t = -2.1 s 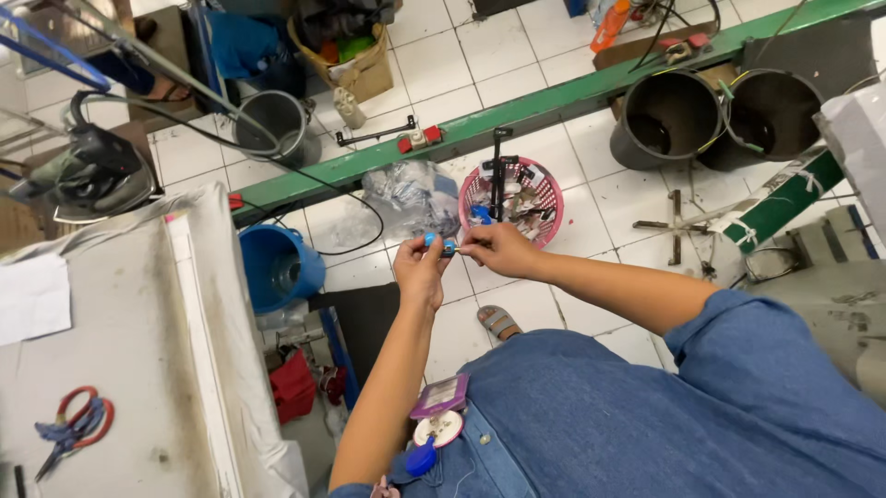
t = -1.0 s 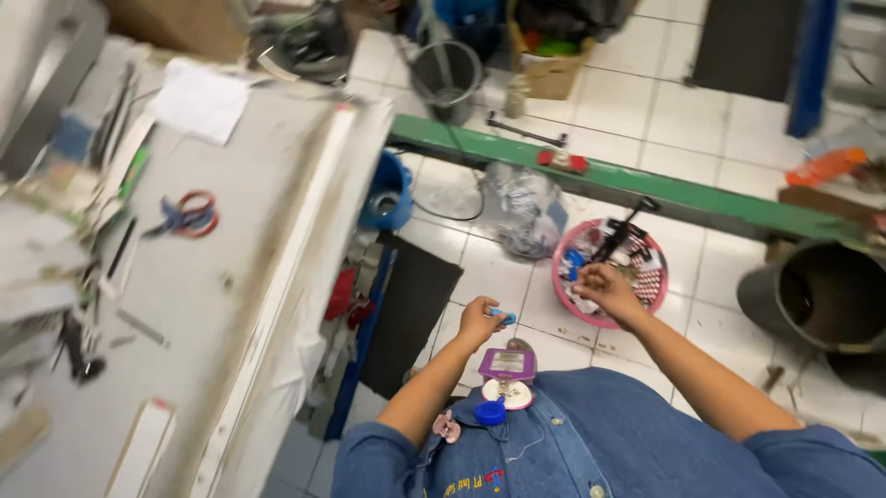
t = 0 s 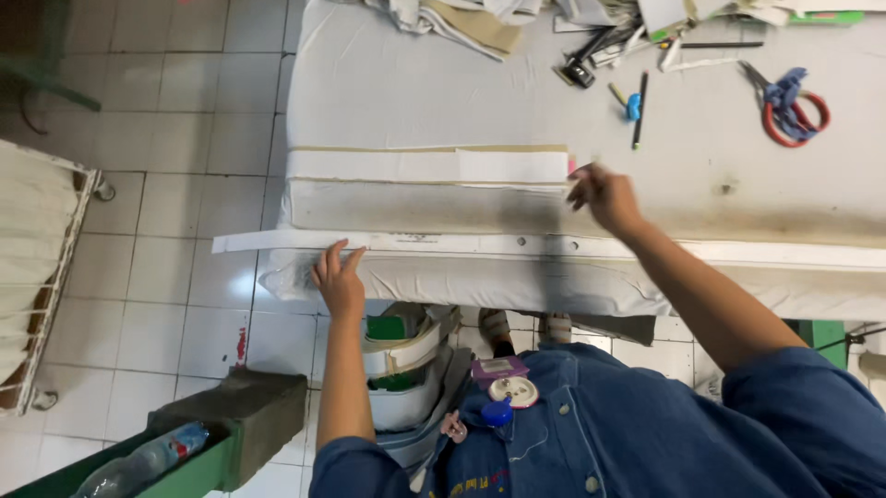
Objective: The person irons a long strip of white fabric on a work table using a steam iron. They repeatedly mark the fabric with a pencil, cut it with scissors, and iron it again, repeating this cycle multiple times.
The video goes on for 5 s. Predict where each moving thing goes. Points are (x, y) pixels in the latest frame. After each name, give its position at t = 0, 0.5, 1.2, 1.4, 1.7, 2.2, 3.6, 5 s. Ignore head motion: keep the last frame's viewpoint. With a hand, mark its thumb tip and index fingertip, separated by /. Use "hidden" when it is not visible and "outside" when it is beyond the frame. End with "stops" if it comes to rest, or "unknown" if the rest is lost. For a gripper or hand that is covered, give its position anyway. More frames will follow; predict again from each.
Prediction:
short yellow pencil: (581, 172) (361, 256) (501, 259) (538, 260) (582, 261) hidden hidden outside
left hand: (353, 267)/(365, 258) (333, 259)/(344, 254) (335, 263)/(343, 254) (391, 261)/(400, 250) (557, 259)/(561, 257) (614, 267)/(626, 259) outside outside
right hand: (582, 183)/(571, 184) (367, 265)/(359, 259) (419, 269)/(416, 266) (541, 275)/(537, 267) (579, 276)/(582, 271) (665, 273)/(672, 270) outside outside

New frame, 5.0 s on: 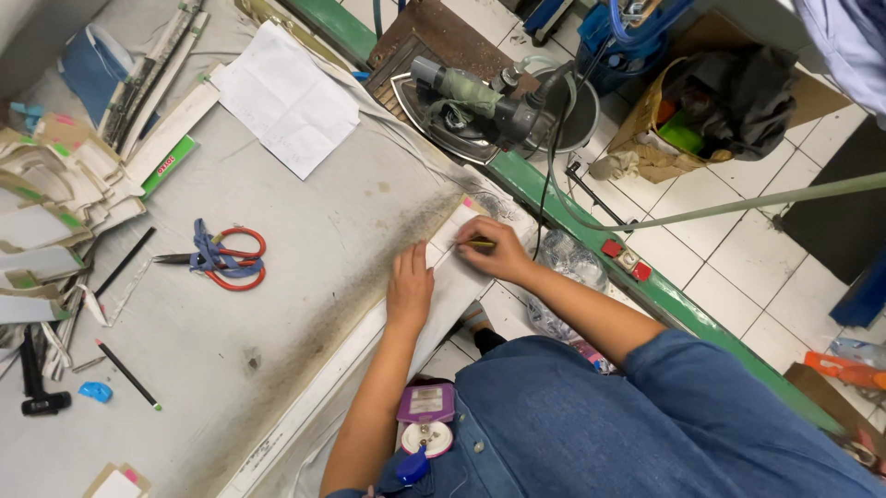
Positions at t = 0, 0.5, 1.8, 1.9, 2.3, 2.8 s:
short yellow pencil: (478, 243) (461, 246) (223, 467) outside outside outside
left hand: (429, 279)/(425, 250) (432, 276)/(429, 256) outside outside outside outside
right hand: (458, 254)/(459, 249) (449, 262)/(451, 255) (233, 486)/(224, 480) outside outside outside

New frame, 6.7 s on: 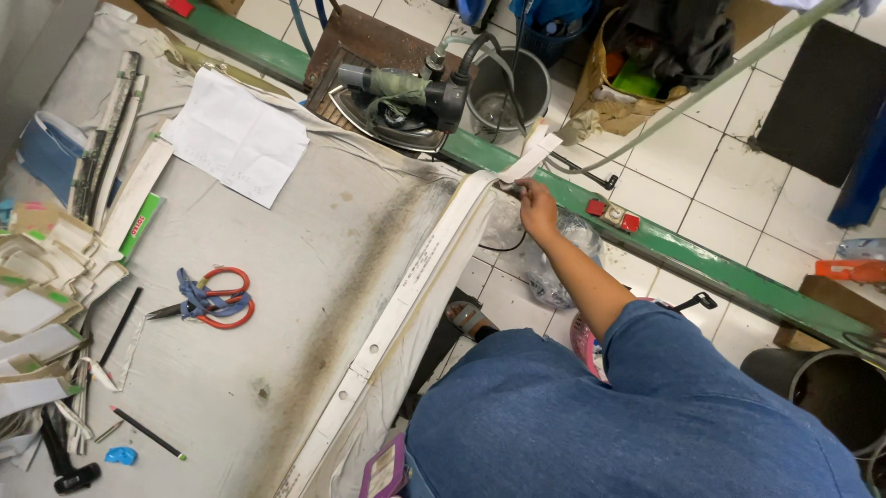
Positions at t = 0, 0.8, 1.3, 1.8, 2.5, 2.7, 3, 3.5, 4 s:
long white and tan fabric strip: (382, 371) (377, 374) outside stops
steam iron: (395, 104) (395, 104) (383, 113) (516, 209) outside outside outside outside outside
right hand: (514, 191)/(513, 180) (501, 163)/(486, 162) (377, 104)/(362, 70) (487, 169)/(491, 156) outside outside outside outside outside

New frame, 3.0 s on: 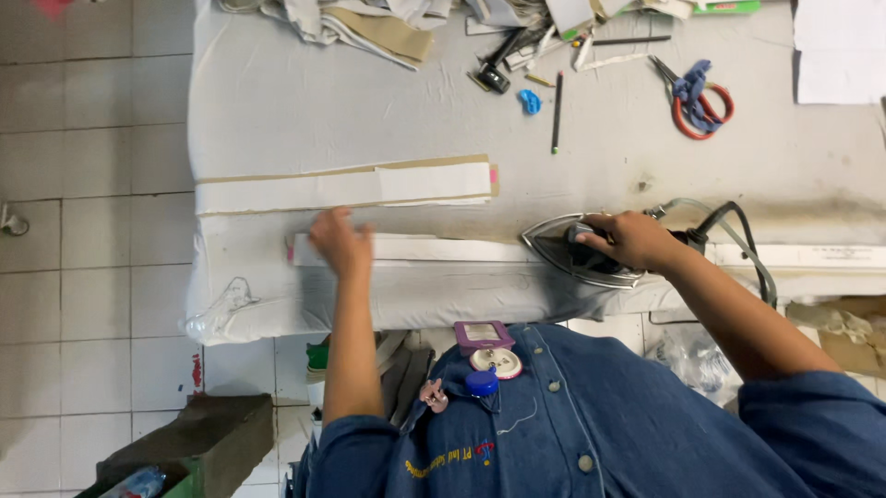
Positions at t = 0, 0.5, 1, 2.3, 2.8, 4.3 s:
short yellow pencil: hidden hidden (506, 211) (277, 211) (414, 214) outside
steam iron: (588, 249) (544, 245) (504, 246) (289, 250) (410, 255) outside
left hand: (367, 248)/(348, 234) (449, 262)/(450, 257) (416, 267)/(417, 260) (226, 292)/(227, 281) (311, 278)/(309, 249) unknown
right hand: (585, 250)/(587, 236) (533, 256)/(539, 231) (486, 256)/(493, 234) (266, 259)/(280, 237) (388, 262)/(406, 239) outside

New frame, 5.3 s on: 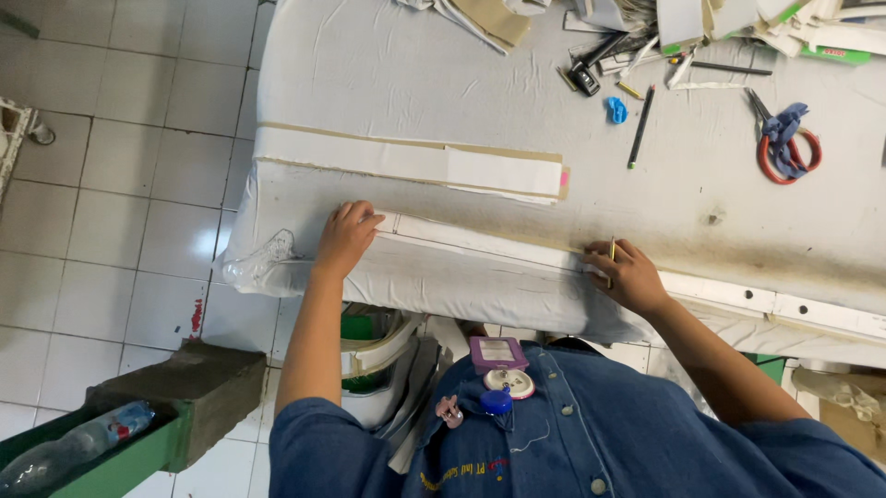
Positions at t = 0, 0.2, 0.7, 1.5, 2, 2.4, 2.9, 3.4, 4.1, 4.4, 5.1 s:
short yellow pencil: (611, 260) (611, 262) (434, 256) (499, 258) (538, 260) (450, 166) (373, 186) (377, 175) (400, 203) (430, 217) (495, 247)
long white template strip with holes: (699, 290) (699, 293) (717, 290) stops
long white and tan fabric strip: (526, 261) (519, 262) (502, 215) stops
left hand: (374, 239)/(380, 228) (374, 238)/(378, 227) (372, 234)/(382, 212) (360, 230)/(362, 196) (401, 233)/(402, 212) (394, 225)/(370, 207) (386, 223)/(359, 209) (385, 224)/(358, 207) (382, 224)/(363, 209) (389, 228)/(377, 212) (460, 256)/(470, 247)
right hand: (594, 283)/(587, 268) (592, 283)/(586, 268) (424, 260)/(420, 250) (386, 248)/(389, 238) (523, 271)/(526, 263) (445, 189)/(439, 186) (367, 209)/(385, 204) (373, 196)/(386, 195) (396, 224)/(406, 220) (528, 193)/(527, 188) (659, 288)/(659, 285)

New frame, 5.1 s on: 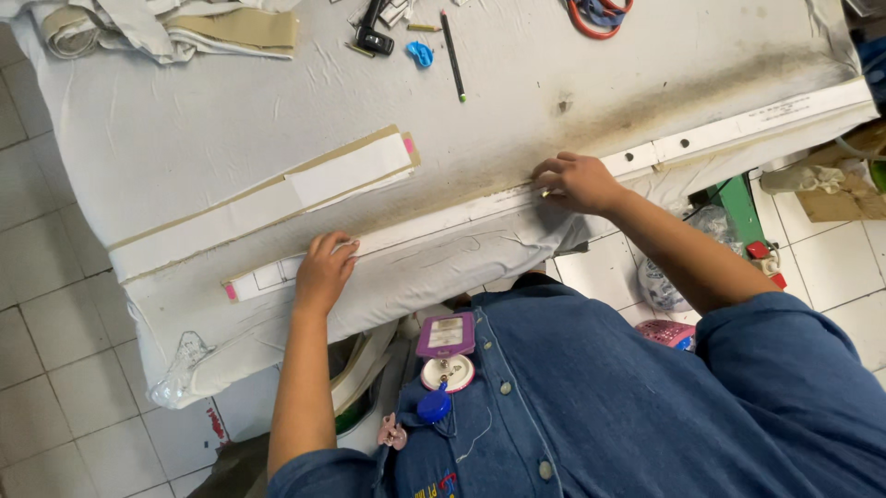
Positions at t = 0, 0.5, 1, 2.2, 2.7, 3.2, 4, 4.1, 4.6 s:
short yellow pencil: (368, 250) (421, 246) (448, 220) hidden hidden hidden hidden hidden outside
long white template strip with holes: (644, 155) (644, 155) (644, 155) (607, 162) (637, 150) (490, 74) stops
long white and tan fabric strip: (485, 220) (485, 220) (485, 220) (536, 193) (671, 159) (714, 134) (710, 135) (730, 110) (625, 151)
left hand: (355, 269)/(358, 256) (378, 263)/(387, 250) (366, 266)/(376, 256) (420, 177)/(389, 154) unknown
right hand: (534, 204)/(534, 200) (412, 259)/(412, 256) (437, 235)/(433, 231) (658, 180)/(666, 165) outside outside (747, 74)/(747, 71) (683, 115)/(672, 111) outside

